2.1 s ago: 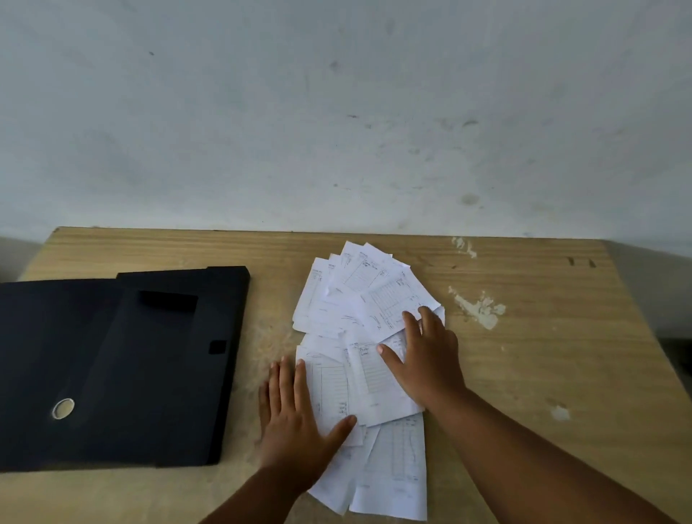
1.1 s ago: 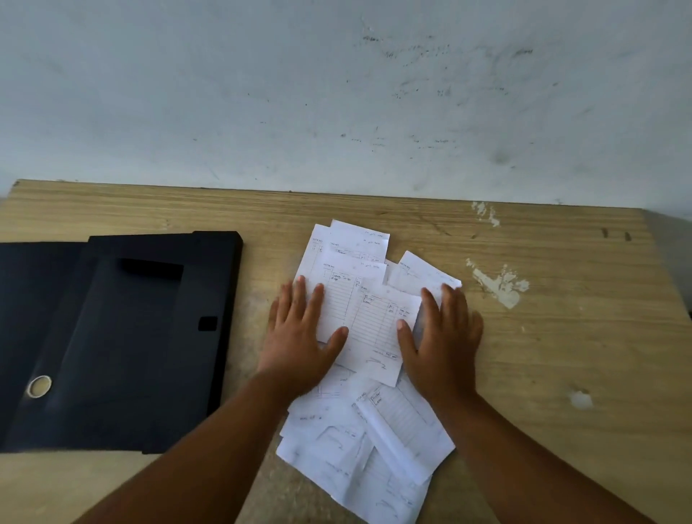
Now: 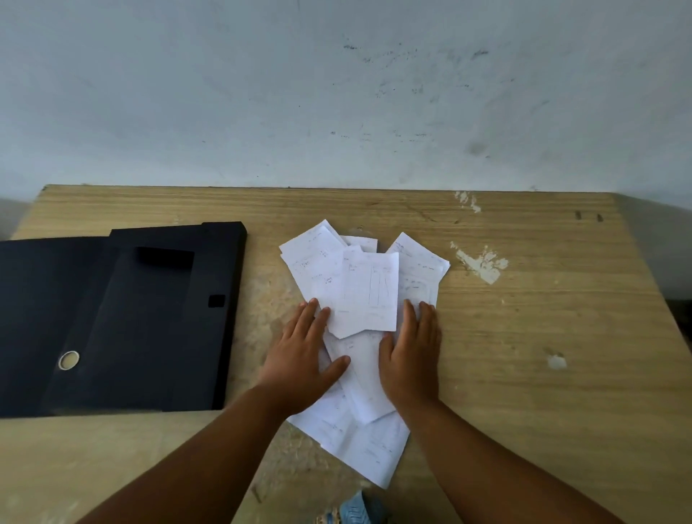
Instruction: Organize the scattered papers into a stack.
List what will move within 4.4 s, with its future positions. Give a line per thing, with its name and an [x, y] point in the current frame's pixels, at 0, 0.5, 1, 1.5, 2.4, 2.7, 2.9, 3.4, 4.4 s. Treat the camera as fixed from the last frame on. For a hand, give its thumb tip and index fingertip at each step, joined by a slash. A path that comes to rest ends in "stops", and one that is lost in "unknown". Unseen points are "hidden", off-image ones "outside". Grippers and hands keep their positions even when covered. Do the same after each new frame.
left hand: [348, 352]/[324, 301] [343, 325]/[311, 287] [343, 324]/[330, 291] [342, 322]/[333, 298] [346, 310]/[314, 272] [343, 302]/[310, 268] [351, 296]/[321, 262] [349, 309]/[324, 272] [355, 321]/[333, 279]
right hand: [388, 334]/[407, 307] [415, 298]/[422, 300] [437, 292]/[431, 271] [452, 236]/[449, 221] [402, 275]/[433, 259] [421, 288]/[428, 278] [421, 292]/[413, 283] [409, 276]/[399, 273] [365, 269]/[395, 269]

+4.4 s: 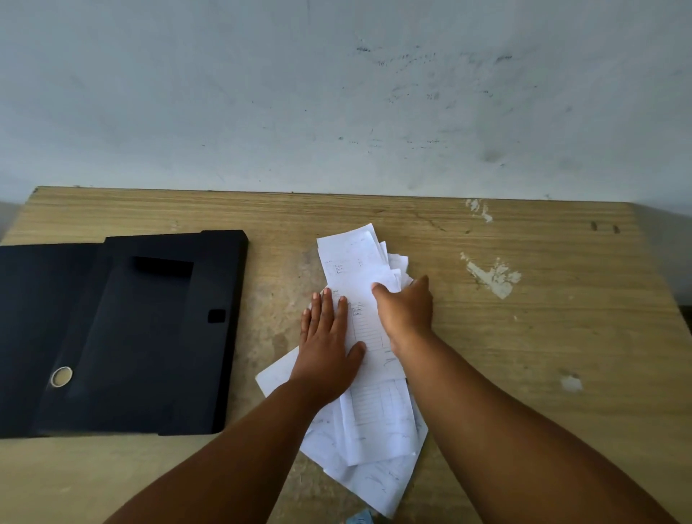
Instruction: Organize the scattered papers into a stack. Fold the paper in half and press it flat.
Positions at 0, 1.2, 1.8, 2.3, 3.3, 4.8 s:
stack of white paper receipts: [371, 346] [419, 255] [369, 393] [343, 397] [342, 396] [337, 341]
left hand: [361, 338]/[338, 293] [361, 340]/[323, 286] [312, 400]/[295, 364] [325, 438]/[307, 380] [328, 428]/[310, 365] [329, 374]/[323, 342]
right hand: [372, 284]/[403, 282] [439, 249]/[435, 239] [403, 384]/[399, 371] [371, 403]/[417, 381] [358, 394]/[377, 381] [373, 379]/[385, 347]

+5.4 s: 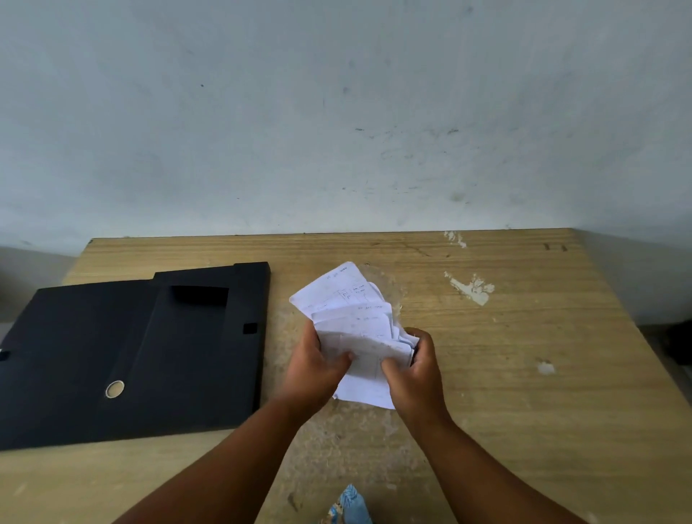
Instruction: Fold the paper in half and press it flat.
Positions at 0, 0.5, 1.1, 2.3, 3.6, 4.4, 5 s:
stack of white paper receipts: [357, 333] [360, 336] [367, 370] [363, 374] [363, 356] [368, 343] [379, 371]
left hand: [352, 352]/[338, 314] [344, 355]/[339, 317] [335, 323]/[352, 345] [343, 370]/[346, 347] [338, 320]/[351, 340] [349, 339]/[344, 328] [366, 347]/[363, 322]
right hand: [390, 363]/[396, 337] [385, 355]/[393, 329] [404, 333]/[393, 340] [383, 377]/[387, 355] [390, 326]/[383, 330] [389, 349]/[392, 339] [391, 343]/[381, 343]

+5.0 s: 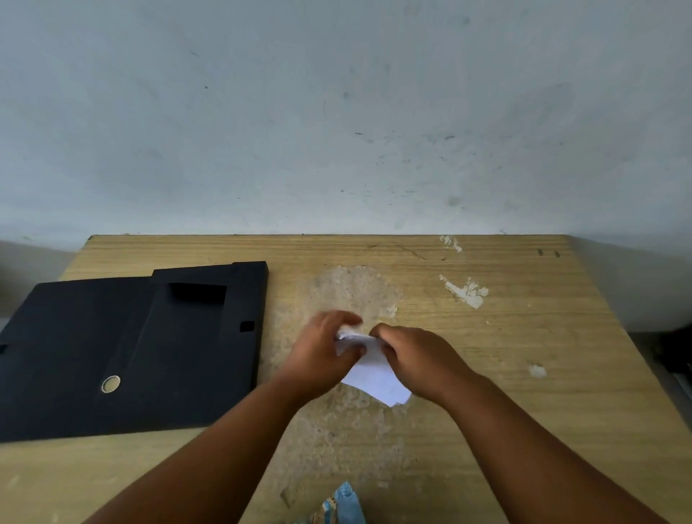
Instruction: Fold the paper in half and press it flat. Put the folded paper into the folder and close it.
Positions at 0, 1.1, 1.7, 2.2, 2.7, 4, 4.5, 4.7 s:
stack of white paper receipts: [373, 370] [382, 353] [383, 349] [384, 346] [387, 336] [390, 345] [206, 281] [108, 279]
left hand: [360, 346]/[358, 322] [338, 333]/[344, 351] [342, 360]/[339, 343] [343, 359]/[340, 345] [340, 335]/[331, 329] [363, 363]/[354, 348] [233, 310]/[236, 300] [168, 312]/[170, 303]
right hand: [385, 342]/[376, 342] [410, 342]/[404, 350] [407, 364]/[414, 346] [413, 371]/[417, 353] [409, 361]/[407, 341] [397, 374]/[397, 354] [281, 316]/[279, 308] [221, 311]/[221, 301]

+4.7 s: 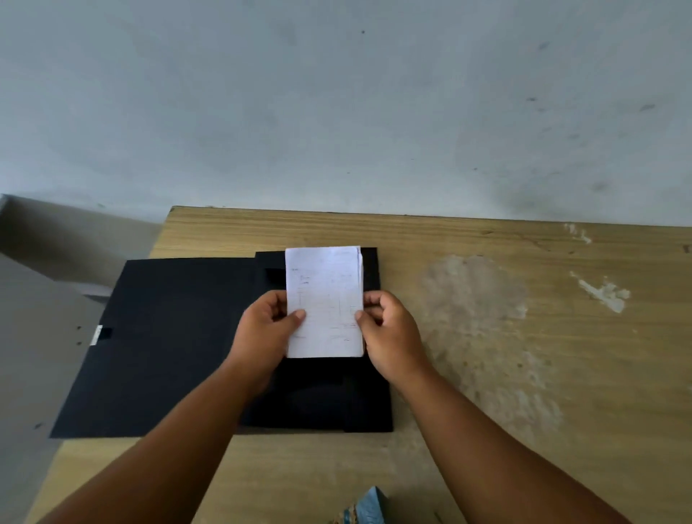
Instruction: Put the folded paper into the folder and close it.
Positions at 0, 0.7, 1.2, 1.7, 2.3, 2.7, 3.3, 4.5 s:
stack of white paper receipts: [324, 301] [308, 312] [309, 320] [269, 337] [269, 337] hidden hidden hidden
black box folder: [222, 344] [222, 344] [222, 344] [222, 344] [230, 333] [271, 337] [332, 338] [408, 294]
left hand: [302, 311]/[302, 299] [316, 330]/[309, 311] [323, 321]/[317, 316] [159, 343]/[96, 364] [56, 326]/[94, 328] [214, 296]/[262, 319] [301, 355]/[275, 311] [389, 198]/[385, 188]
right hand: [359, 311]/[359, 300] [351, 348]/[381, 317] [350, 350]/[380, 321] [220, 362]/[241, 327] [141, 347]/[175, 329] [205, 261]/[222, 281] [383, 344]/[398, 316] [486, 221]/[477, 225]

